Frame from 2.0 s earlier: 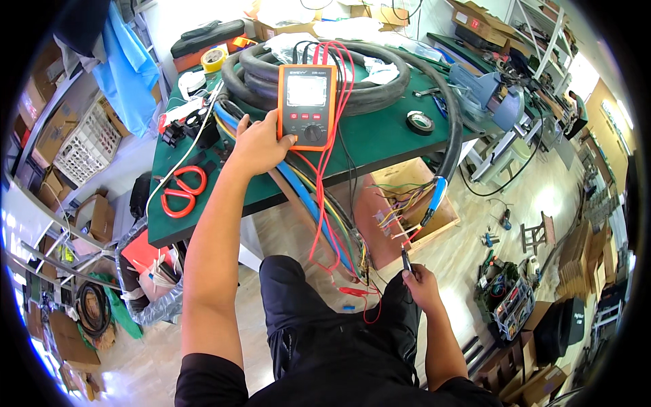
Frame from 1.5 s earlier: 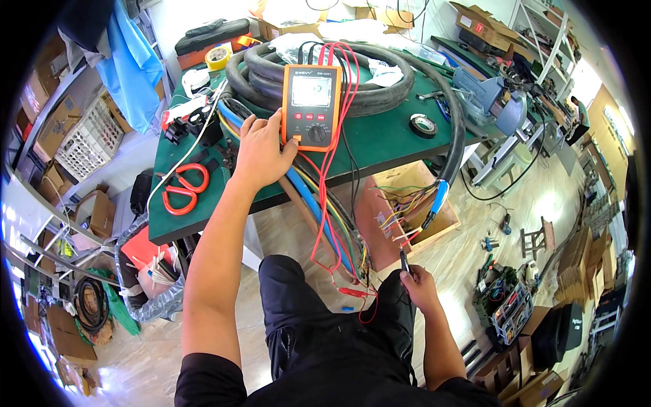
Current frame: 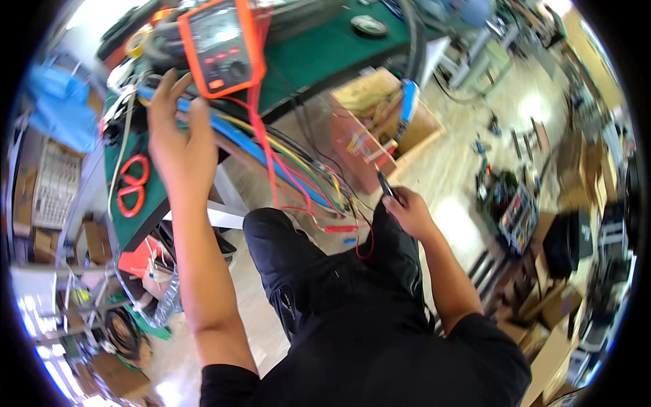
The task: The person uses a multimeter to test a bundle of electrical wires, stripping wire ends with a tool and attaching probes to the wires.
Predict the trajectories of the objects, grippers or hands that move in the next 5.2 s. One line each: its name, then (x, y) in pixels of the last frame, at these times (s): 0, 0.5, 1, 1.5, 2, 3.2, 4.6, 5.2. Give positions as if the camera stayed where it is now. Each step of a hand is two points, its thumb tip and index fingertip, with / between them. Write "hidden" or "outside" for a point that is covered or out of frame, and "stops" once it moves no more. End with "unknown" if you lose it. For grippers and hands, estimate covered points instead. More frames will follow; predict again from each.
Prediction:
black and white connector block: (114, 130) (114, 130) (114, 130) (114, 130) (114, 130) (114, 130) (126, 96) (125, 92)
left hand: (198, 105)/(179, 79) (341, 210)/(347, 202) (336, 223)/(338, 219) (288, 218)/(295, 219) (274, 217)/(277, 216) (124, 140)/(113, 137) (130, 107)/(117, 91) (118, 96)/(108, 86)

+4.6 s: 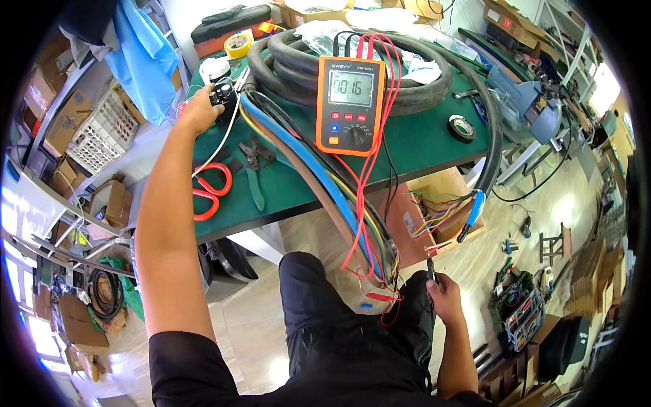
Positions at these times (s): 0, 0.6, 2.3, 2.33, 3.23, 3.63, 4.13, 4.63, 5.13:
black test probe: (430, 269) (430, 269) (429, 267) (429, 267) (425, 267) (425, 269) (433, 298) (391, 320) (394, 340)
red alligator clip with test lead: (379, 297) (379, 297) (379, 297) (379, 297) (379, 297) (379, 297) (379, 297) (382, 312) (385, 328)
thick red wire with metal end: (361, 224) (361, 224) (361, 224) (361, 224) (361, 224) (361, 224) (361, 224) (365, 245) (402, 259)
left hand: (223, 109)/(213, 86) (217, 94)/(209, 78) (203, 117)/(185, 105) (206, 122)/(188, 113) (196, 114)/(182, 100) (341, 251)/(348, 234) (348, 288)/(344, 283) (365, 303)/(370, 306) (375, 309)/(379, 312)
right hand: (428, 282)/(429, 277) (427, 282)/(427, 278) (426, 279)/(426, 277) (426, 280)/(426, 277) (422, 278)/(421, 278) (426, 284)/(426, 279) (432, 304)/(428, 300) (382, 327)/(389, 306) (384, 334)/(391, 319)

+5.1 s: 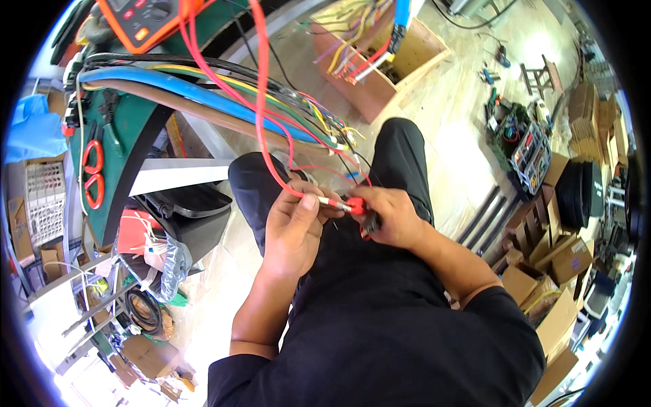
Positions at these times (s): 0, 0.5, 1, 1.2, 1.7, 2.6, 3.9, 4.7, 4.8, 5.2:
black test probe: (370, 221) (411, 176) (405, 166) (411, 153) (416, 181) (451, 160) (460, 166) (441, 108) (446, 110) (451, 113)
red alligator clip with test lead: (356, 206) (400, 158) (392, 149) (391, 142) (391, 184) (420, 163) (433, 179) (413, 103) (419, 103) (427, 106)
thick red wire with metal end: (260, 112) (201, 151) (221, 165) (283, 43) outside (361, 0) (324, 18) (234, 82) (225, 83) (224, 89)
left hand: (307, 195)/(318, 195) (87, 281)/(103, 266) (166, 275)/(170, 261) (309, 223)/(307, 220) (360, 167)/(353, 156) (292, 124)/(317, 108) (269, 137)/(267, 136) (173, 184)/(155, 181) (207, 175)/(183, 165) (257, 176)/(249, 179)
right hand: (357, 214)/(352, 194) (385, 174)/(390, 155) (378, 167)/(379, 150) (382, 160)/(370, 141) (393, 211)/(371, 190) (432, 195)/(389, 168) (458, 209)/(395, 199) (416, 124)/(406, 118) (420, 122)/(409, 115) (429, 123)/(415, 114)

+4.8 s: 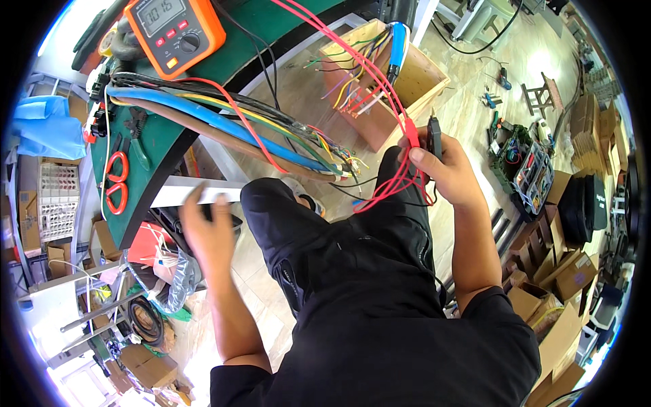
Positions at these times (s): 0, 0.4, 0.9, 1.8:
black test probe: (434, 138) (439, 141) (435, 138) (441, 150)
red alligator clip with test lead: (411, 133) (418, 135) (414, 136) (419, 150)
thick red wire with metal end: (240, 114) (239, 120) (81, 122) (91, 144)
left hand: (222, 196)/(200, 185) (268, 199)/(260, 201) (78, 191)/(81, 197) (277, 172)/(246, 157)
right hand: (410, 151)/(402, 145) (418, 152)/(407, 143) (412, 151)/(405, 146) (420, 168)/(403, 156)

